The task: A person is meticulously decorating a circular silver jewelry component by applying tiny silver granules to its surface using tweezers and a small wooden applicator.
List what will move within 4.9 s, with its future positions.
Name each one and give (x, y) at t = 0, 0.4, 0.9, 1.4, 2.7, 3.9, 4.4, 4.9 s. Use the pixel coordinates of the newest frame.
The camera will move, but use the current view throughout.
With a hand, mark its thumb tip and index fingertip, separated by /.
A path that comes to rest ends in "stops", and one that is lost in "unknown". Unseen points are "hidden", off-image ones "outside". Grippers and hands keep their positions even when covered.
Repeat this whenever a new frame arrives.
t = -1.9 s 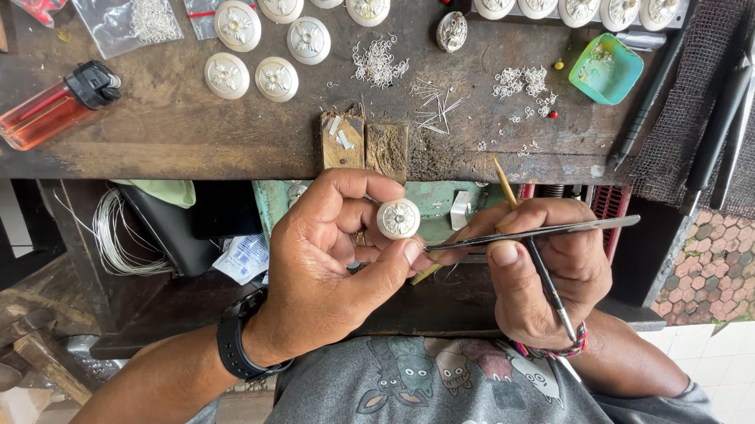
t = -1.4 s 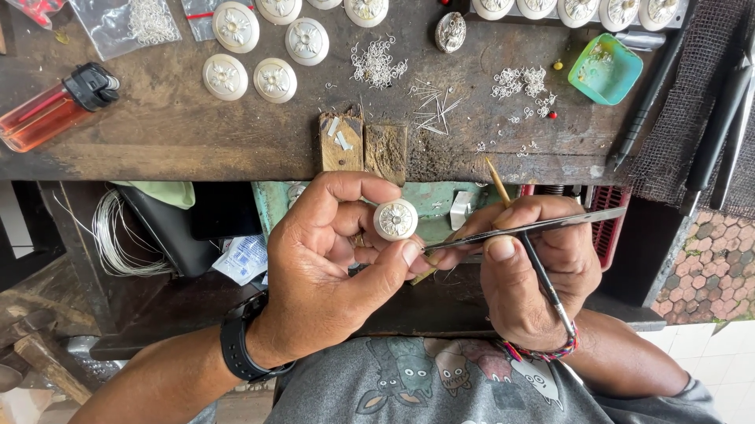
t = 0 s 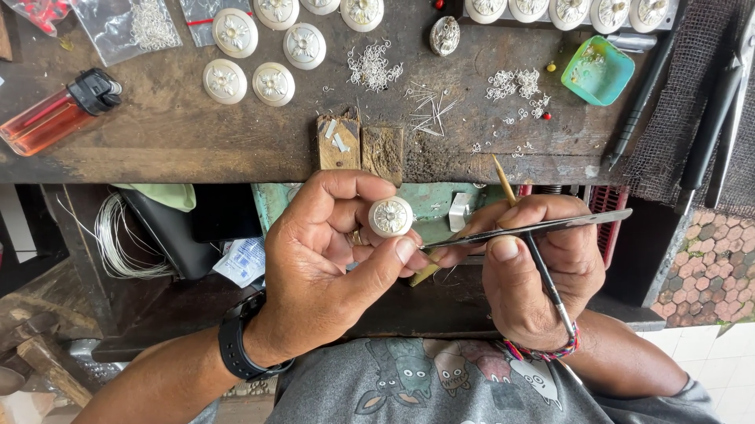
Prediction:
round silver jewelry dome: (390, 217) (396, 218) (412, 222) stops
black metal tweezers: (526, 230) (534, 226) (537, 226) (532, 226) (537, 263) stops
thin wooden applicator brush: (534, 251) (543, 248) (544, 249) (539, 249) (535, 268) stops
left hand: (413, 241)/(388, 198) (414, 244)/(395, 199) (420, 250)/(416, 199) (421, 251)/(414, 204) (415, 254)/(422, 197) stops
right hand: (506, 239)/(517, 222) (517, 238)/(525, 220) (515, 236)/(528, 221) (509, 237)/(519, 220) (498, 256)/(500, 270) (496, 255)/(498, 266) (499, 255)/(515, 254) (496, 253)/(498, 267)

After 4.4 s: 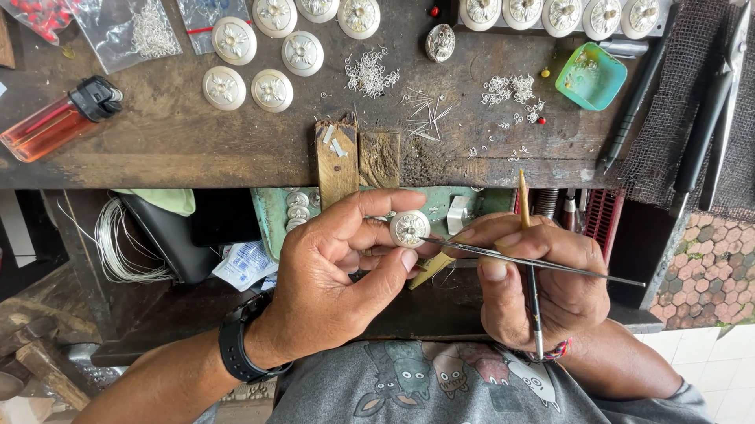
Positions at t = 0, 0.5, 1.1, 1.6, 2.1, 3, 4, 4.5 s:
black metal tweezers: (532, 263) (530, 263) (533, 265) (529, 265) (533, 267) (520, 252) stops
right hand: (494, 258)/(511, 257) (492, 256)/(493, 271) (495, 260)/(504, 262) (490, 260)/(491, 268) (496, 266)/(495, 274) (499, 261)/(509, 240) (495, 250)/(508, 231) (500, 257)/(512, 231)

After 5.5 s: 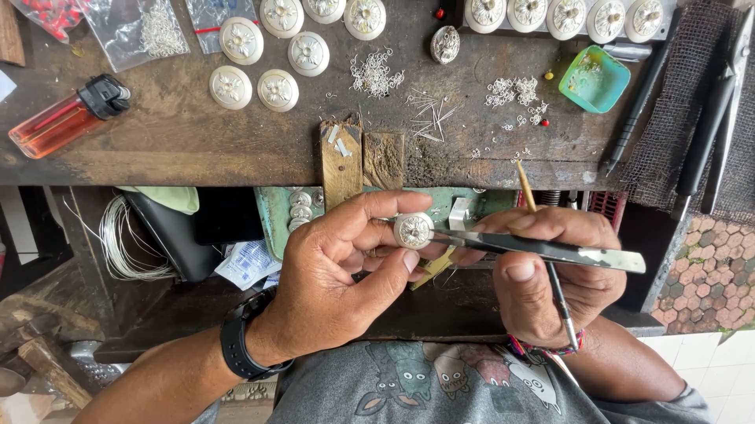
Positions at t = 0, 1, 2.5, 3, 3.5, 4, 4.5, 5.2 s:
round silver jewelry dome: (413, 230) (392, 222) (363, 224) (237, 162) (223, 148) (199, 161) (378, 233) (398, 235)
black metal tweezers: (537, 249) (636, 271) (597, 282) (588, 285) (577, 264) (562, 248) (559, 331) (497, 320)
thin wooden applicator brush: (547, 259) (641, 297) (609, 305) (598, 304) (583, 278) (569, 264) (575, 317) (510, 310)
left hand: (414, 256)/(426, 204) (406, 253)/(396, 195) (379, 257)/(359, 190) (278, 187)/(211, 138) (267, 170)/(193, 132) (257, 170)/(163, 153) (412, 238)/(355, 223) (426, 242)/(377, 227)
right hand: (523, 262)/(537, 236) (617, 280)/(631, 251) (567, 282)/(580, 266) (548, 280)/(562, 258) (538, 255)/(563, 243) (526, 235)/(538, 226) (522, 330)/(531, 318) (461, 328)/(471, 280)

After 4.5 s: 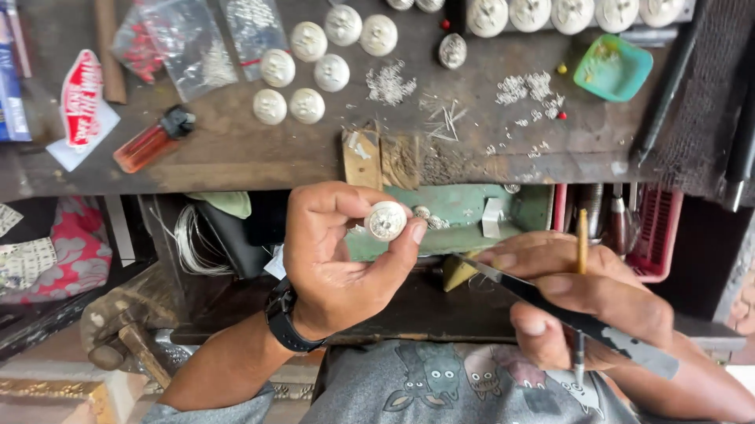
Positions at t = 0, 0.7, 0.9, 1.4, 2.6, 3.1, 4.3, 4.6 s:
round silver jewelry dome: (386, 220) (406, 223) stops
black metal tweezers: (564, 313) (501, 302) (499, 299) (497, 299) (508, 285) stops
thin wooden applicator brush: (580, 300) (514, 293) (511, 292) (510, 292) (518, 278) stops
left hand: (419, 226)/(362, 210) (434, 231)/(385, 215) stops
right hand: (526, 311)/(538, 302) (471, 312)/(472, 263) (472, 311)/(473, 268) (466, 310)/(473, 269) (476, 292)/(486, 254) stops

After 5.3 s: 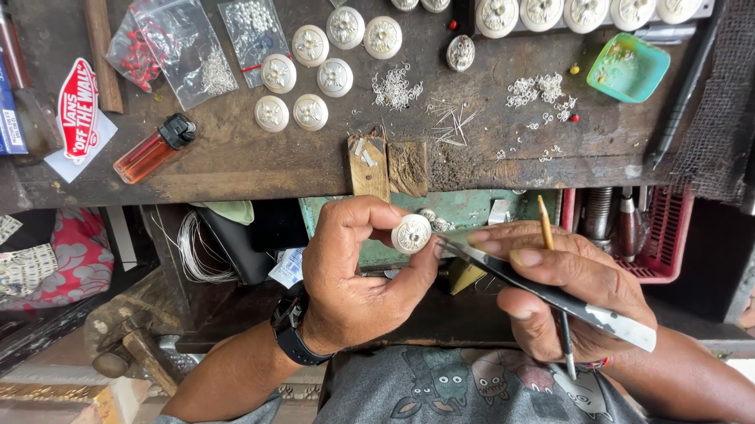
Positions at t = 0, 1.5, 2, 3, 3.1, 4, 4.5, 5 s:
round silver jewelry dome: (412, 233) (436, 223) (436, 223) (430, 226) (432, 227) (440, 232) (480, 142) (431, 38)
black metal tweezers: (545, 291) (515, 288) (514, 288) (579, 326) (566, 322) (558, 317) (611, 196) (505, 3)
thin wooden applicator brush: (557, 286) (527, 290) (526, 290) (583, 321) (576, 317) (569, 317) (618, 214) (515, 48)
left hand: (435, 241)/(393, 223) (439, 256)/(428, 210) (438, 257)/(428, 211) (455, 271)/(437, 232) (459, 272)/(437, 235) (469, 276)/(437, 211) (441, 256)/(428, 236) (439, 244)/(429, 220)
right hand: (517, 303)/(516, 256) (486, 298)/(491, 254) (485, 299)/(493, 251) (536, 306)/(547, 295) (526, 306)/(537, 291) (531, 303)/(533, 289) (547, 183)/(573, 163) (469, 8)/outside

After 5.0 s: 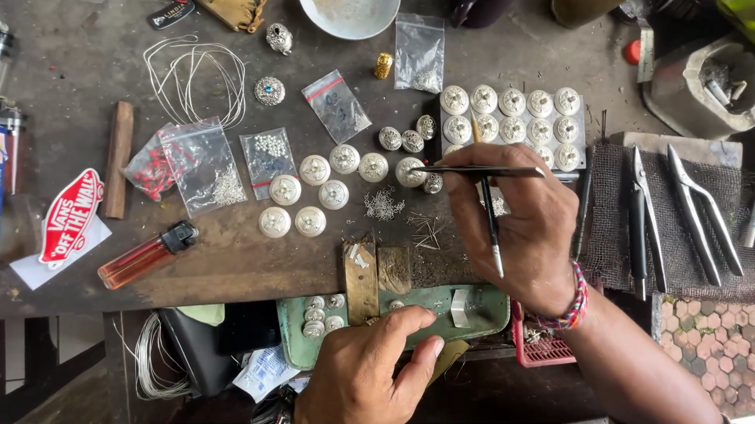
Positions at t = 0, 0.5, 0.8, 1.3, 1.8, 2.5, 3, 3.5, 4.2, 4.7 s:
black metal tweezers: (478, 171) (468, 162) (466, 161) (619, 225) (726, 185) hidden hidden hidden (699, 234) (699, 234)
thin wooden applicator brush: (487, 198) (477, 190) (476, 189) (616, 274) (731, 240) hidden hidden hidden (710, 256) (710, 256)
left hand: (436, 339)/(427, 318) (436, 337)/(430, 316) (437, 337)/(431, 316) (449, 348)/(439, 338) (463, 408)/(445, 422) (407, 367)/(395, 368) (332, 316)/(314, 332) (400, 362)/(383, 373) (409, 331)/(385, 335) (406, 328)/(381, 331)
right hand: (454, 170)/(454, 161) (447, 164)/(446, 156) (448, 164)/(446, 155) (573, 215)/(584, 204) (728, 225)/(743, 205) unknown

